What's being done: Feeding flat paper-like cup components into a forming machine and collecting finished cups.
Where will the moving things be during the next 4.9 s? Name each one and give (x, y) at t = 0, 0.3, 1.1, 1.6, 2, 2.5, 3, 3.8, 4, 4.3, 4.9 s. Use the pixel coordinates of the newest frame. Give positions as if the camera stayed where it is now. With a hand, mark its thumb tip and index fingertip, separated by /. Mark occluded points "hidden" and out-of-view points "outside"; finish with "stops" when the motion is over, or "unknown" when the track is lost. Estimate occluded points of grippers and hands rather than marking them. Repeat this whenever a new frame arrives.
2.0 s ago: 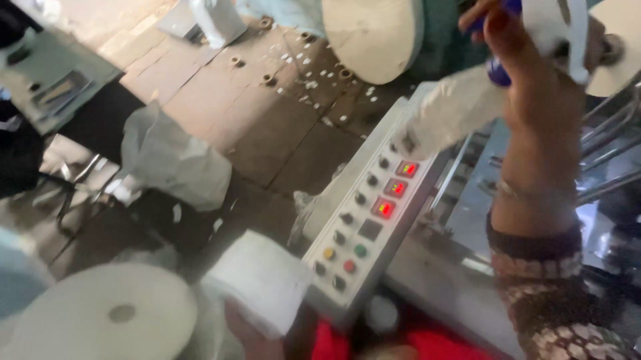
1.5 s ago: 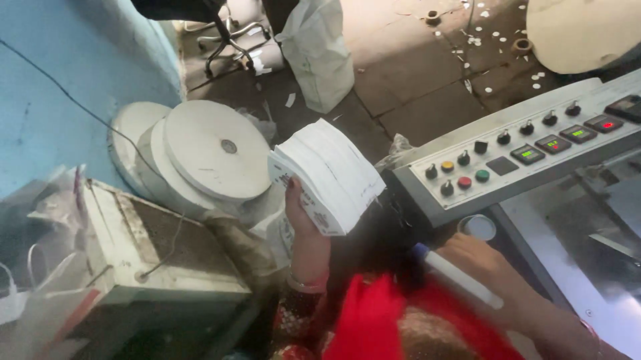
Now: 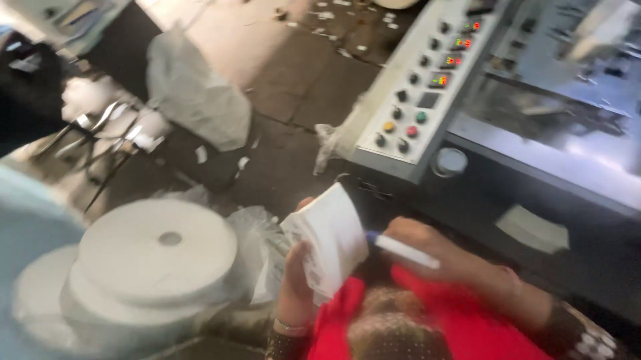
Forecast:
clear spray bottle with white and blue trigger: (403, 255) (460, 227) (463, 180) (463, 180) (463, 180) (463, 180) (463, 180) (460, 242) (460, 219) (428, 245) (472, 204)
thick stack of printed paper cup blanks: (327, 240) (325, 228) (327, 236) (552, 243) outside outside (512, 194) (356, 179) (336, 180) (331, 181) (396, 197)
left hand: (307, 241)/(317, 201) (301, 233)/(308, 201) (304, 235)/(311, 227) (489, 220)/(512, 222) (575, 218)/(582, 208) (607, 216)/(614, 214) (457, 209)/(460, 200) (328, 189)/(340, 175) (311, 190)/(326, 178) (311, 190)/(330, 182) (362, 196)/(376, 184)
right hand: (393, 252)/(390, 244) (435, 216)/(435, 210) (481, 206)/(487, 198) (520, 241)/(533, 197) (623, 250)/(618, 190) outside (501, 184)/(494, 172) (454, 233)/(449, 220) (437, 229)/(435, 222) (420, 241)/(415, 231) (473, 199)/(491, 184)

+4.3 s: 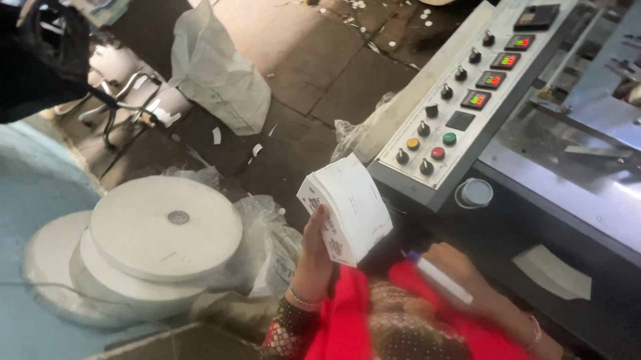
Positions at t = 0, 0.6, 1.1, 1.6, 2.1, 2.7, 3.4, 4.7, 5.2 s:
clear spray bottle with white and blue trigger: (439, 280) (486, 235) (443, 224) stops
thick stack of printed paper cup blanks: (346, 209) (433, 238) outside outside outside outside stops
small stack of printed paper cup blanks: hidden hidden hidden hidden hidden outside (602, 228) (557, 208) (625, 184)
left hand: (320, 208)/(342, 200) (375, 220)/(391, 206) (579, 302)/(573, 277) (640, 230)/(612, 210) (606, 228)/(589, 213) (597, 221)/(584, 228) (562, 249)/(557, 245) (531, 200)/(525, 192) (600, 231)/(588, 231)
right hand: (431, 276)/(427, 265) (492, 232)/(514, 218) (631, 284)/(587, 236) outside outside outside (590, 254)/(594, 251) outside outside

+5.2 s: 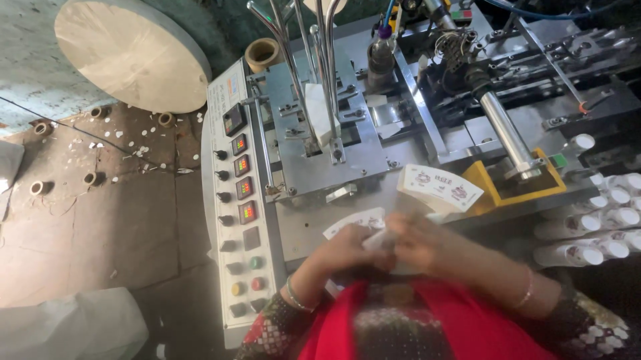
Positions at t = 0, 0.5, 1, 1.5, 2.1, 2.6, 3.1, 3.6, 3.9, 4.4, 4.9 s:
small stack of printed paper cup blanks: (354, 223) (354, 223) (354, 223) (356, 234) (366, 229) (352, 232) (352, 232) (352, 232) (352, 232) (362, 228) (357, 236)
left hand: (384, 253)/(384, 249) (389, 293)/(384, 285) (368, 271)/(366, 262) (362, 243)/(348, 229) (359, 237)/(349, 231) (384, 272)/(391, 263) (386, 276)/(380, 257) (369, 265)/(370, 260) (347, 232)/(350, 232) (355, 249)/(341, 225) (365, 239)/(361, 237)
right hand: (403, 242)/(399, 235) (401, 280)/(400, 274) (386, 269)/(369, 255) (362, 228)/(357, 214) (434, 203)/(438, 189) (398, 266)/(393, 248) (387, 266)/(383, 260) (354, 248)/(372, 249) (356, 225)/(352, 212) (403, 210)/(402, 204) (432, 206)/(438, 193)

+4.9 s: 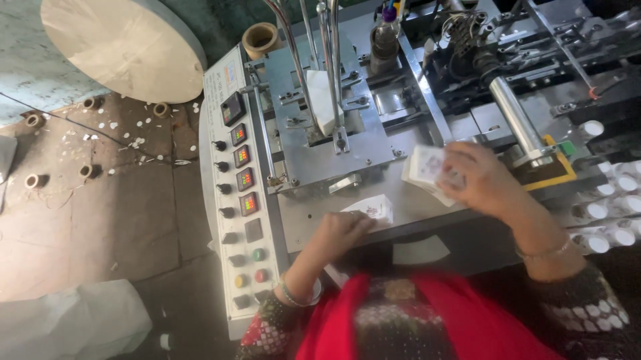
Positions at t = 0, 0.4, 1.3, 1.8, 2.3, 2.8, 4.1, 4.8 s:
small stack of printed paper cup blanks: (369, 212) (369, 212) (369, 212) (369, 212) (366, 211) (357, 213) (357, 213) (369, 228)
left hand: (368, 221)/(365, 219) (389, 259)/(390, 253) (380, 256)/(381, 239) (355, 212)/(350, 213) (363, 227)/(343, 203) (370, 225)/(374, 227) (374, 252)/(376, 242) (365, 242)/(356, 211)
right hand: (438, 187)/(445, 173) (402, 251)/(397, 233) (364, 241)/(383, 234) (363, 205)/(358, 190) (416, 189)/(416, 180) (432, 193)/(434, 182) (363, 234)/(381, 231) (376, 242)/(373, 207)

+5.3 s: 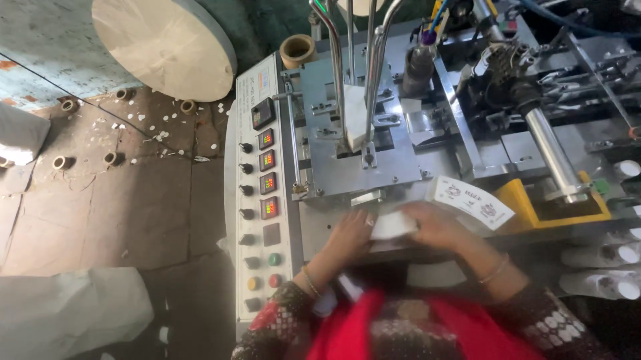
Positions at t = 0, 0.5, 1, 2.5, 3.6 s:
small stack of printed paper cup blanks: (392, 226) (385, 235) (393, 237) (357, 5) (341, 109)
left hand: (369, 237)/(370, 219) (384, 250)/(382, 216) (379, 238)/(378, 219) (326, 233)/(327, 227) (377, 285)/(372, 279)
right hand: (407, 241)/(394, 212) (389, 253)/(394, 189) (397, 253)/(390, 214) outside/(390, 2) (601, 297)/(597, 276)

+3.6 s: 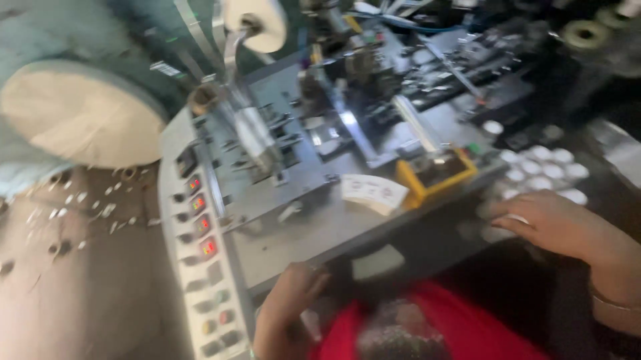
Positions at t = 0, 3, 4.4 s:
left hand: (327, 283)/(323, 279) (531, 247)/(526, 247) (539, 263)/(532, 267)
right hand: (492, 227)/(488, 211) outside (522, 131)/(527, 113)

